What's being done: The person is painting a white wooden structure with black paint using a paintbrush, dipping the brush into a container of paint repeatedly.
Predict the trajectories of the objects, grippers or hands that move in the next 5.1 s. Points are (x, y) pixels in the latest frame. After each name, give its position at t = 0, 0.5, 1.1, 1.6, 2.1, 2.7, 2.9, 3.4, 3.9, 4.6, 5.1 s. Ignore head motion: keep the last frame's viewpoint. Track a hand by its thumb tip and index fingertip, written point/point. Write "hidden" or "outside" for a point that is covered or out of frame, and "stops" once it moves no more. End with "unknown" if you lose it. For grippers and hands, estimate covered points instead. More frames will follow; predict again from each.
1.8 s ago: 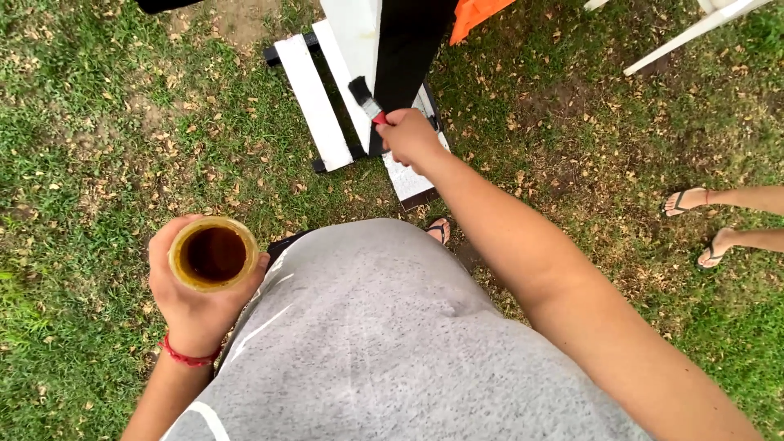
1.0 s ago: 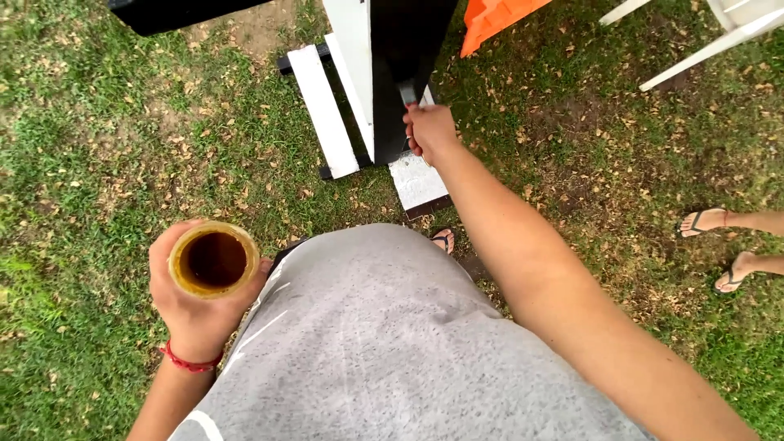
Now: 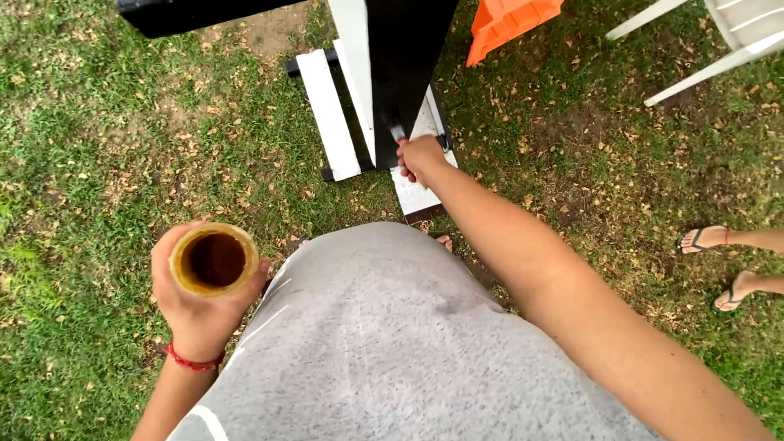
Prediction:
paintbrush with red and gold handle: (401, 140) (441, 51) (434, 130) (466, 57) (446, 69) (439, 106) (438, 152) (473, 126) (470, 30) outside outside
small yellowish jar of dark paint: (214, 261) (228, 247) (239, 246) (248, 242) (246, 245) (256, 255) (253, 261) (256, 255) (270, 240) (259, 230) (248, 229)
left hand: (266, 261)/(200, 230) (276, 254)/(209, 213) (287, 254)/(221, 213) (293, 249)/(230, 208) (291, 253)/(226, 210) (300, 262)/(238, 220) (297, 267)/(235, 226) (301, 261)/(242, 222) (313, 252)/(259, 206) (302, 242)/(246, 197) (290, 238)/(232, 195)
right hand: (402, 142)/(398, 155) (441, 62)/(420, 65) (436, 135)/(431, 146) (469, 71)/(451, 71) (449, 73)/(438, 88) (440, 108)/(435, 118) (446, 160)/(436, 165) (477, 131)/(460, 133) (476, 37)/(456, 52) outside/(493, 6) (485, 10)/(464, 18)

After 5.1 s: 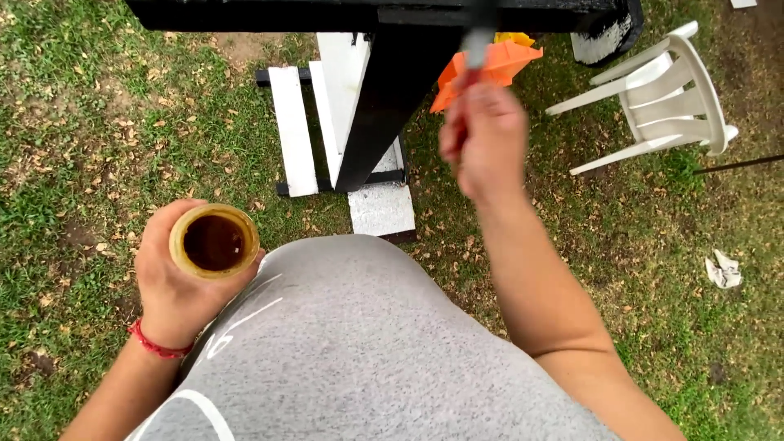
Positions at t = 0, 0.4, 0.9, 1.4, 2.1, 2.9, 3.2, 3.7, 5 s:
paintbrush with red and gold handle: (472, 76) (404, 169) (481, 95) (349, 116) (511, 76) (491, 68) (503, 97) (443, 77) (533, 46)
small yellowish jar of dark paint: (214, 243) (217, 239) (216, 237) (226, 232) (222, 233) (231, 231) (229, 231) (236, 232) (224, 241)
left hand: (257, 257)/(203, 206) (260, 252)/(206, 204) (257, 251)/(205, 203) (266, 248)/(217, 196) (259, 246)/(213, 199) (270, 249)/(222, 195) (271, 247)/(222, 195) (272, 251)/(230, 200) (264, 258)/(215, 206)
right hand: (471, 87)/(454, 89) (406, 172)/(392, 174) (481, 101)/(456, 106) (353, 124)/(334, 130) (514, 86)/(486, 76) (492, 87)/(474, 73) (501, 107)/(483, 100) (445, 97)/(427, 83) (560, 42)/(551, 72)

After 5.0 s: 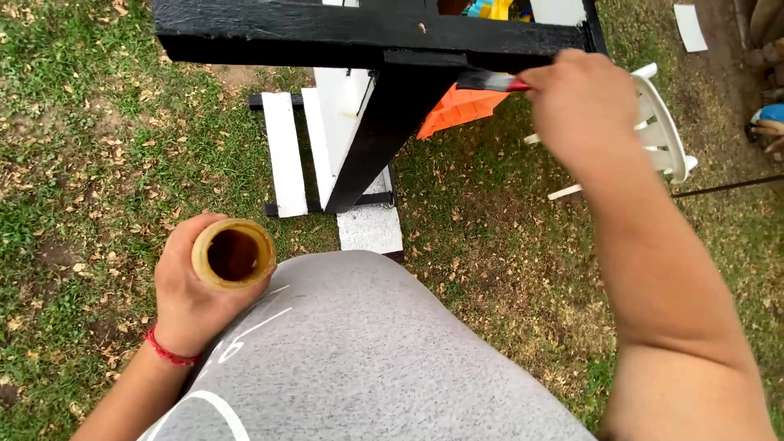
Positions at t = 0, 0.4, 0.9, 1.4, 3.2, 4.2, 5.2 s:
paintbrush with red and gold handle: (518, 83) (448, 36) (450, 43) (535, 172) hidden (287, 324) (410, 333)
small yellowish jar of dark paint: (233, 255) (244, 251) (242, 244) (251, 229) (331, 324) (262, 258) (348, 271)
left hand: (270, 272)/(226, 221) (276, 270)/(235, 217) (276, 260)/(235, 211) (289, 246)/(249, 197) (337, 304)/(331, 259) (281, 263)/(259, 204) (361, 268)/(342, 217)
right hand: (541, 81)/(534, 106) (512, 49)/(489, 49) (508, 47)/(479, 49) (557, 180)/(549, 150) unknown

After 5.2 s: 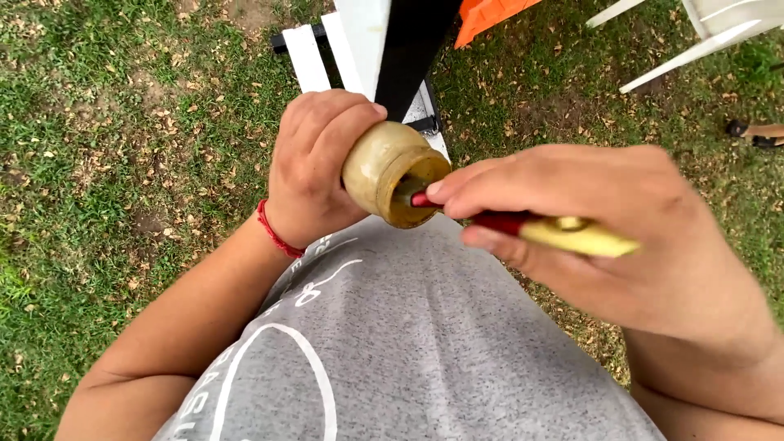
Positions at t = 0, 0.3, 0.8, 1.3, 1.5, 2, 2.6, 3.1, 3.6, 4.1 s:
paintbrush with red and gold handle: (472, 213) (623, 192) (578, 171) (506, 99) (500, 91) (437, 90) (456, 71) (408, 96) (403, 103) (438, 98)
small yellowish jar of dark paint: (394, 175) (459, 175) (446, 141) (425, 102) (415, 101) (381, 162) (374, 181) stops
left hand: (408, 170)/(378, 114) (478, 184)/(445, 131) (466, 163)/(434, 110) (450, 124)/(420, 81) (433, 127)/(405, 81) (399, 176)/(382, 148) (386, 191)/(376, 170) stops
right hand: (468, 243)/(449, 214) (621, 221)/(617, 199) (590, 205)/(608, 195) (536, 101)/(527, 96) (529, 91)/(514, 94) (441, 107)/(436, 101) (453, 73)/(455, 76) (412, 111)/(404, 104) (400, 108)/(401, 112) (430, 97)/(432, 99)

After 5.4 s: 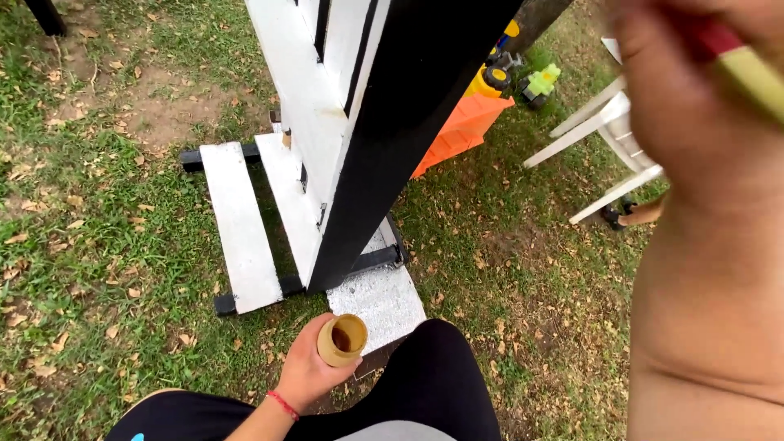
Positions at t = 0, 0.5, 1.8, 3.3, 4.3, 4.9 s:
paintbrush with red and gold handle: (698, 27) (430, 169) (547, 109) (565, 79) (406, 242) (506, 170)
right hand: outside/(579, 59) (430, 188)/(422, 186) (529, 113)/(521, 154) (551, 69)/(555, 91) (414, 252)/(409, 256) (489, 172)/(483, 178)

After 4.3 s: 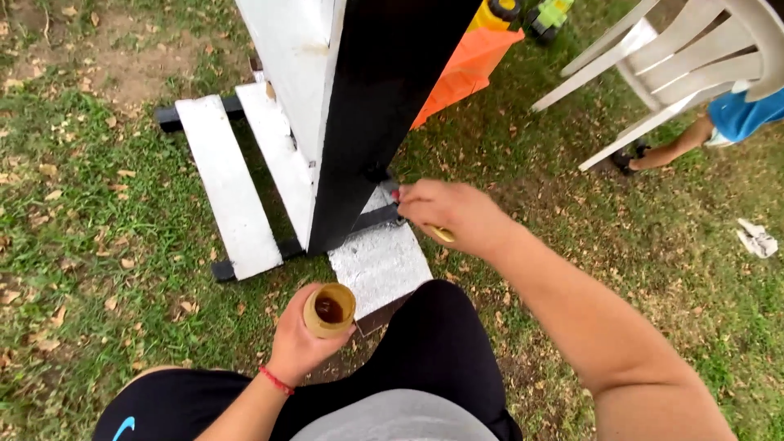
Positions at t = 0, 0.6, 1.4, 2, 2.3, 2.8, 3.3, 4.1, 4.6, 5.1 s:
paintbrush with red and gold handle: (404, 201) (528, 108) (420, 189) (542, 130) (436, 186) (524, 115) (491, 173) (424, 162) (414, 193) (448, 178)
left hand: (355, 330)/(332, 291) (358, 333)/(337, 296) (359, 334)/(335, 293) (363, 330)/(341, 290) (365, 332)/(347, 295) (361, 330)/(337, 288) (359, 330)/(338, 292) stops
right hand: (413, 212)/(408, 216) (504, 112)/(498, 120) (424, 200)/(426, 206) (527, 131)/(526, 149) (436, 174)/(438, 183) (526, 118)/(533, 120) (477, 191)/(480, 189) (421, 174)/(413, 179) (419, 209)/(410, 208) (432, 202)/(428, 201)

